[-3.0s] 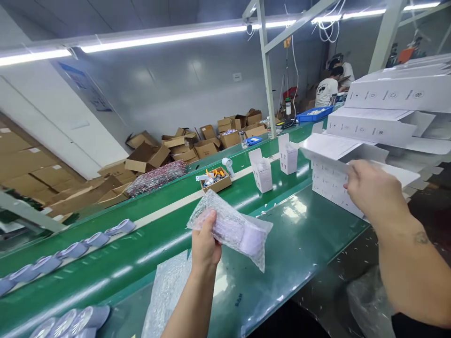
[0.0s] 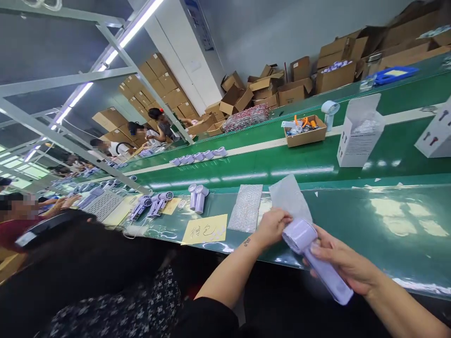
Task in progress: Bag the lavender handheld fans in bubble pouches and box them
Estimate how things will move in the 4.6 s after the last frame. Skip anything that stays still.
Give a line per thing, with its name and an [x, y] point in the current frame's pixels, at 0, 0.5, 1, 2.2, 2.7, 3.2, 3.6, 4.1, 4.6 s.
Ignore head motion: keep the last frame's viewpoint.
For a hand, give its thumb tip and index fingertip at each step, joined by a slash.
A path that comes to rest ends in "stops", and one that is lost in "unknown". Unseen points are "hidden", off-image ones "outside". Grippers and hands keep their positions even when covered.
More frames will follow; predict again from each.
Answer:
lavender handheld fan: [316, 258] [363, 252] [367, 246] hidden [376, 206] hidden [389, 188] hidden hidden
bubble pouch: [290, 199] [317, 197] [323, 197] [338, 187] [304, 195] [316, 167] [338, 184] hidden hidden
white product box: hidden hidden hidden hidden hidden [348, 199] [349, 191] [324, 148] [324, 148]
lavender handheld fan: [200, 198] [200, 198] [200, 198] [200, 198] [200, 198] [200, 198] [200, 198] [199, 195] [231, 192]
left hand: [286, 217]/[289, 220] [315, 244]/[321, 247] [317, 225]/[322, 223] [361, 215]/[338, 171] [299, 177]/[293, 176] [312, 154]/[301, 146] [380, 216]/[351, 198] [209, 193]/[211, 196] [231, 197]/[237, 205]
right hand: [314, 249]/[303, 228] [337, 240]/[334, 225] [347, 233]/[342, 228] [377, 167]/[375, 176] unknown

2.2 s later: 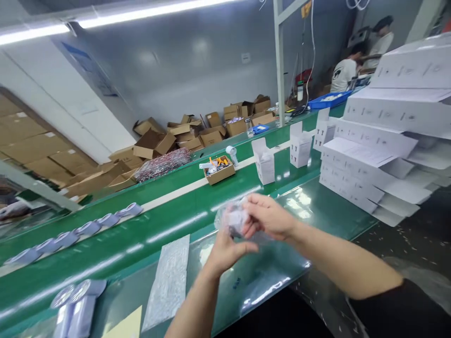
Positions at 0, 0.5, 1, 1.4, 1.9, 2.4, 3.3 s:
lavender handheld fan: [237, 222] [224, 241] [218, 216] [241, 219] hidden hidden hidden
bubble pouch: [235, 221] [219, 236] [217, 210] [241, 215] hidden hidden hidden
white product box: hidden hidden [251, 224] [251, 216] [228, 187] stops
lavender handheld fan: [85, 305] [85, 305] [85, 305] [85, 305] [81, 307] [149, 268] [229, 302]
bubble pouch: [168, 280] [168, 280] [168, 280] [168, 280] [168, 280] [168, 280] [193, 260]
left hand: [247, 242]/[231, 208] [205, 223]/[203, 223] [200, 205]/[195, 198] [261, 234]/[248, 225] [96, 295]/[103, 297] [139, 280]/[153, 286] [188, 284]/[194, 286]

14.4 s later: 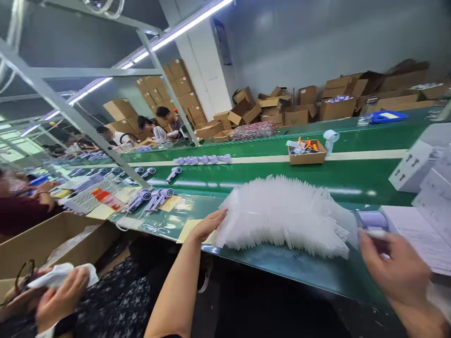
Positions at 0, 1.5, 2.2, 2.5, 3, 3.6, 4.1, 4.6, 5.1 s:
bundle of bubble pouches: [283, 216] [288, 198] [286, 204] [285, 207] [295, 219] [288, 224] [284, 225] stops
left hand: [226, 213]/[229, 210] [189, 180]/[213, 183] [240, 187]/[242, 194] [245, 194]/[243, 200] [246, 203]/[241, 212] [328, 201]/[319, 203] [332, 234]/[331, 232] [342, 254]/[336, 242] [335, 255]/[316, 243]
right hand: [358, 231]/[363, 232] [331, 194]/[332, 191] [332, 205]/[326, 208] [323, 207]/[317, 199] [336, 230]/[336, 226] [335, 257]/[330, 224] [322, 229]/[319, 224] [327, 234]/[324, 231] [323, 240]/[323, 236]

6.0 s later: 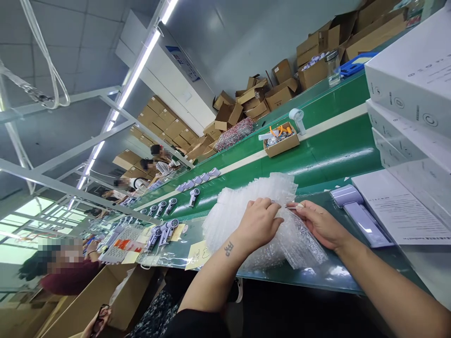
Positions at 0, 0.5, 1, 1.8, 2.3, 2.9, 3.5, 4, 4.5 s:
bundle of bubble pouches: [261, 225] [260, 225] [254, 229] [179, 246] [177, 250] [180, 252] [201, 259] [227, 247] [231, 242]
left hand: [282, 218]/[280, 210] [271, 212]/[277, 193] [256, 221]/[252, 213] [182, 220]/[183, 227] [175, 224]/[181, 228] [182, 228]/[191, 229] [208, 230]/[206, 238] [236, 208]/[229, 224] [250, 213]/[247, 225]
right hand: [296, 207]/[296, 210] [293, 205]/[294, 211] [271, 201]/[273, 207] [167, 215]/[179, 220] [185, 228]/[186, 227] [184, 225]/[188, 226] [209, 205]/[215, 207] [246, 199]/[253, 197] [258, 191]/[257, 194]

